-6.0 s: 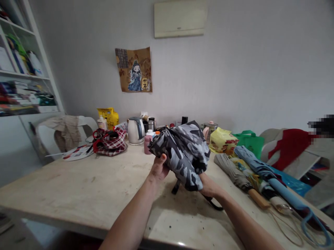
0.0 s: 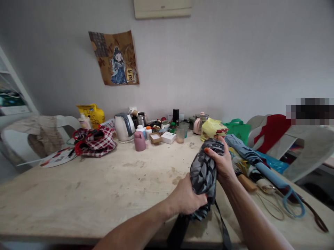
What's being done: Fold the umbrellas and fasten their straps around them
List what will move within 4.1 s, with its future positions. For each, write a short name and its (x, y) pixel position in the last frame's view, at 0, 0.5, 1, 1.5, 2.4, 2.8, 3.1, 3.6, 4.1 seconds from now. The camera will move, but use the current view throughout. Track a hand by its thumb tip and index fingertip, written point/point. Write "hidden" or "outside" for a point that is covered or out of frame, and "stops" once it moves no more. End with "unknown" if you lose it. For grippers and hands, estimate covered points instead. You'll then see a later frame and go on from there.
gray camouflage folding umbrella: (201, 182) (204, 183) (202, 179) (199, 171) (202, 176) (202, 177) (206, 177) (206, 176) (204, 173)
left hand: (207, 200)/(207, 187) (207, 201)/(210, 192) (206, 202)/(209, 191) (203, 192)/(198, 174) (211, 202)/(207, 187) (200, 180)/(203, 178) (200, 187)/(207, 189) (204, 196)/(202, 185) (198, 194)/(197, 176)
right hand: (204, 149)/(217, 137) (209, 149)/(208, 145) (209, 151)/(208, 147) (196, 154)/(198, 151) (198, 156)/(201, 151) (201, 157)/(201, 153) (211, 161)/(204, 151) (217, 150)/(217, 143) (216, 149)/(220, 142)

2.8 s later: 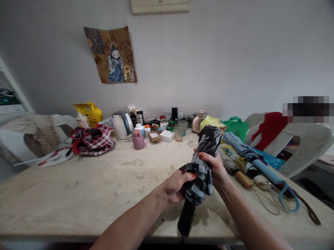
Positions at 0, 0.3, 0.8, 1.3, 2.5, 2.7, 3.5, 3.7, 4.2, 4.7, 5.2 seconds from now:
gray camouflage folding umbrella: (200, 174) (204, 174) (204, 172) (203, 170) (209, 174) (205, 171) (201, 172) (200, 171) (198, 178) (203, 183) (206, 186)
left hand: (198, 177)/(202, 175) (198, 184)/(205, 185) (202, 193)/(201, 182) (196, 190)/(195, 173) (203, 198)/(206, 197) (204, 195)/(201, 186) (200, 189)/(199, 179) (198, 191)/(201, 181) (199, 202)/(201, 197) (196, 208)/(207, 202) (197, 212)/(208, 205)
right hand: (199, 154)/(199, 150) (209, 158)/(203, 148) (216, 147)/(216, 141) (215, 146)/(218, 139) (217, 152)/(214, 150) (204, 152)/(205, 149) (202, 161)/(198, 151) (199, 163)/(196, 150) (203, 171)/(193, 153) unknown

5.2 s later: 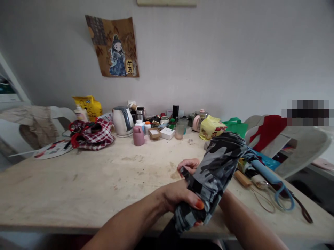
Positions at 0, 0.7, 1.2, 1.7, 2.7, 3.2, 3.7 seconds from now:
gray camouflage folding umbrella: (208, 183) (174, 158) (174, 157) (179, 150) (176, 151) (180, 151) (181, 160)
left hand: (199, 209)/(209, 202) (183, 166)/(180, 165) (182, 164)/(178, 160) (181, 165)/(173, 151) (181, 163)/(176, 157) (181, 166)/(176, 157) (189, 172)/(184, 162)
right hand: (184, 169)/(179, 171) (188, 158)/(194, 164) (193, 157)/(196, 162) (185, 162)/(186, 167) (191, 162)/(189, 167) (186, 163)/(188, 169) (186, 161)/(187, 164)

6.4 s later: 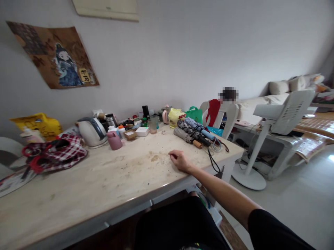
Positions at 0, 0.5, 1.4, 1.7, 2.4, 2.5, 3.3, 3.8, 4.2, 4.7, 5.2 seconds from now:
gray camouflage folding umbrella: (194, 133) (195, 133) (191, 132) (191, 131) (193, 131) (191, 130) (189, 130) (189, 130) (189, 130) (191, 131) (185, 123)
right hand: (172, 155)/(168, 155) (199, 139)/(196, 139) (194, 140)/(193, 141) (193, 139)/(192, 139) (199, 140)/(201, 137) (196, 140)/(196, 138) (186, 153)/(179, 156) (180, 147)/(183, 146) (182, 144)/(185, 147) (199, 140)/(201, 138) (192, 133)/(194, 131)

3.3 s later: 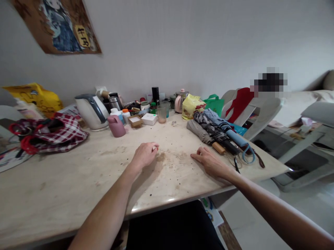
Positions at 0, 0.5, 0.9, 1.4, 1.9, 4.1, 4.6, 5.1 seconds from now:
gray camouflage folding umbrella: (214, 131) (214, 131) (214, 131) (214, 131) (213, 121) hidden hidden outside
light gray umbrella with wooden handle: (202, 134) (202, 134) (202, 134) (202, 134) (202, 134) (202, 134) (203, 134) (191, 125)
right hand: (203, 160)/(193, 160) (200, 156)/(202, 152) (201, 148)/(203, 152) (222, 144)/(224, 141) (218, 136)/(221, 133) (193, 162)/(188, 145) (214, 149)/(214, 149) (197, 162)/(200, 158)

